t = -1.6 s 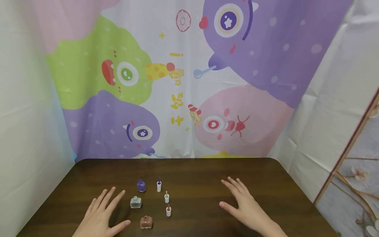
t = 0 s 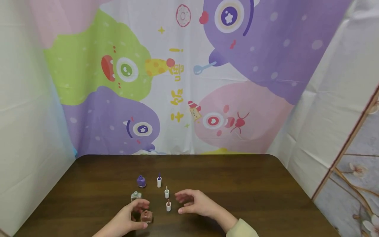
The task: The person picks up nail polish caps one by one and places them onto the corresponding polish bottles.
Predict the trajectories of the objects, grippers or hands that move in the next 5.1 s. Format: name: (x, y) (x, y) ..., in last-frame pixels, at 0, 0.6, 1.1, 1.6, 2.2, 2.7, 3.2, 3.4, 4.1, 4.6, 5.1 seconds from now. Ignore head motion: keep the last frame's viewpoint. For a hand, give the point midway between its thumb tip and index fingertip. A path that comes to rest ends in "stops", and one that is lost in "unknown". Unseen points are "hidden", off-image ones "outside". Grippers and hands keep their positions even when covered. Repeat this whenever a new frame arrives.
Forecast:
pinkish-brown nail polish bottle: (147, 217) (147, 217) (147, 217) (147, 217) (148, 218) (149, 214) (151, 207) (151, 203) (157, 193) (161, 185) (169, 183)
white cap with pinkish-brown brush: (168, 207) (168, 207) (169, 207) (169, 206) (172, 206) (184, 202) (193, 192) (196, 189) (207, 177) (210, 175) (214, 166)
left hand: (149, 208) (150, 212) (149, 214) (149, 214) (150, 214) (151, 211) (154, 203) (154, 199) (157, 191) (162, 183) (169, 180)
right hand: (176, 198) (171, 201) (168, 202) (166, 204) (170, 203) (181, 199) (189, 191) (193, 187) (203, 175) (208, 173) (212, 165)

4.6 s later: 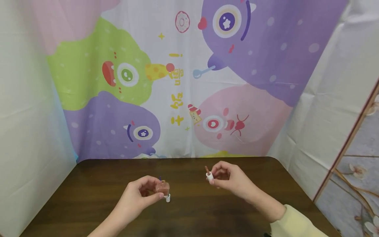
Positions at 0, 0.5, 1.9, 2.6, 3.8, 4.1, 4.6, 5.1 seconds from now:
pinkish-brown nail polish bottle: (162, 188) (170, 186) (182, 200) (181, 204) (184, 207) (185, 207) stops
white cap with pinkish-brown brush: (210, 177) (214, 169) (208, 183) (206, 190) (203, 196) (202, 198) (200, 200) (200, 200)
left hand: (163, 186) (170, 183) (182, 197) (182, 200) (186, 202) (187, 202) stops
right hand: (208, 175) (212, 168) (205, 181) (202, 188) (199, 194) (198, 195) (196, 197) (195, 197)

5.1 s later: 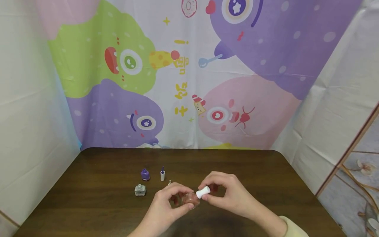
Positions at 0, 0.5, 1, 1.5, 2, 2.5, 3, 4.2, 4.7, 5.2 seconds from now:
pinkish-brown nail polish bottle: (191, 199) (193, 200) (196, 199) (197, 197) (198, 196) (198, 196) (197, 197) (194, 194) stops
white cap with pinkish-brown brush: (203, 192) (202, 192) (201, 188) (202, 185) (202, 184) (200, 184) (198, 184) (196, 183) stops
left hand: (193, 195) (194, 195) (194, 193) (194, 191) (195, 190) (194, 190) (194, 190) (191, 188) stops
right hand: (199, 189) (197, 189) (196, 185) (197, 184) (198, 184) (197, 177) (195, 177) (194, 179) (194, 179) (193, 172)

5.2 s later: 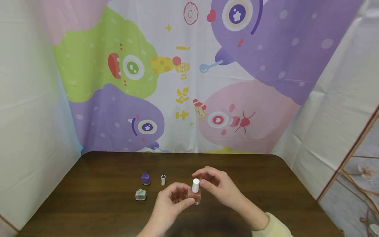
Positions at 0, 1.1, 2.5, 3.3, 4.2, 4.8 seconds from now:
right hand: (194, 176) (194, 182) (195, 185) (193, 181) (195, 183) (194, 184)

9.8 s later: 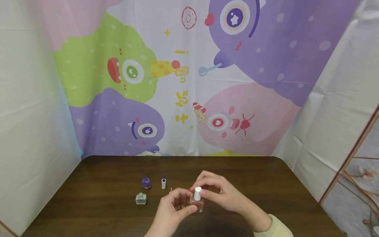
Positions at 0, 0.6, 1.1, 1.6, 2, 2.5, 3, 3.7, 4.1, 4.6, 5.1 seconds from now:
pinkish-brown nail polish bottle: (197, 204) (198, 204) (199, 205) (199, 204) (198, 205) (198, 206) (198, 206) (197, 202) (199, 199) (213, 187) (226, 176)
white cap with pinkish-brown brush: (198, 193) (199, 193) (199, 193) (200, 192) (199, 194) (198, 195) (198, 195) (198, 192) (201, 189) (215, 177) (228, 167)
left hand: (193, 197) (194, 197) (195, 198) (194, 198) (194, 198) (194, 197) (195, 198) (195, 196) (195, 193) (179, 189) (161, 188)
right hand: (194, 188) (195, 189) (196, 189) (195, 188) (194, 187) (195, 190) (194, 190) (194, 187) (197, 184) (210, 174) (222, 164)

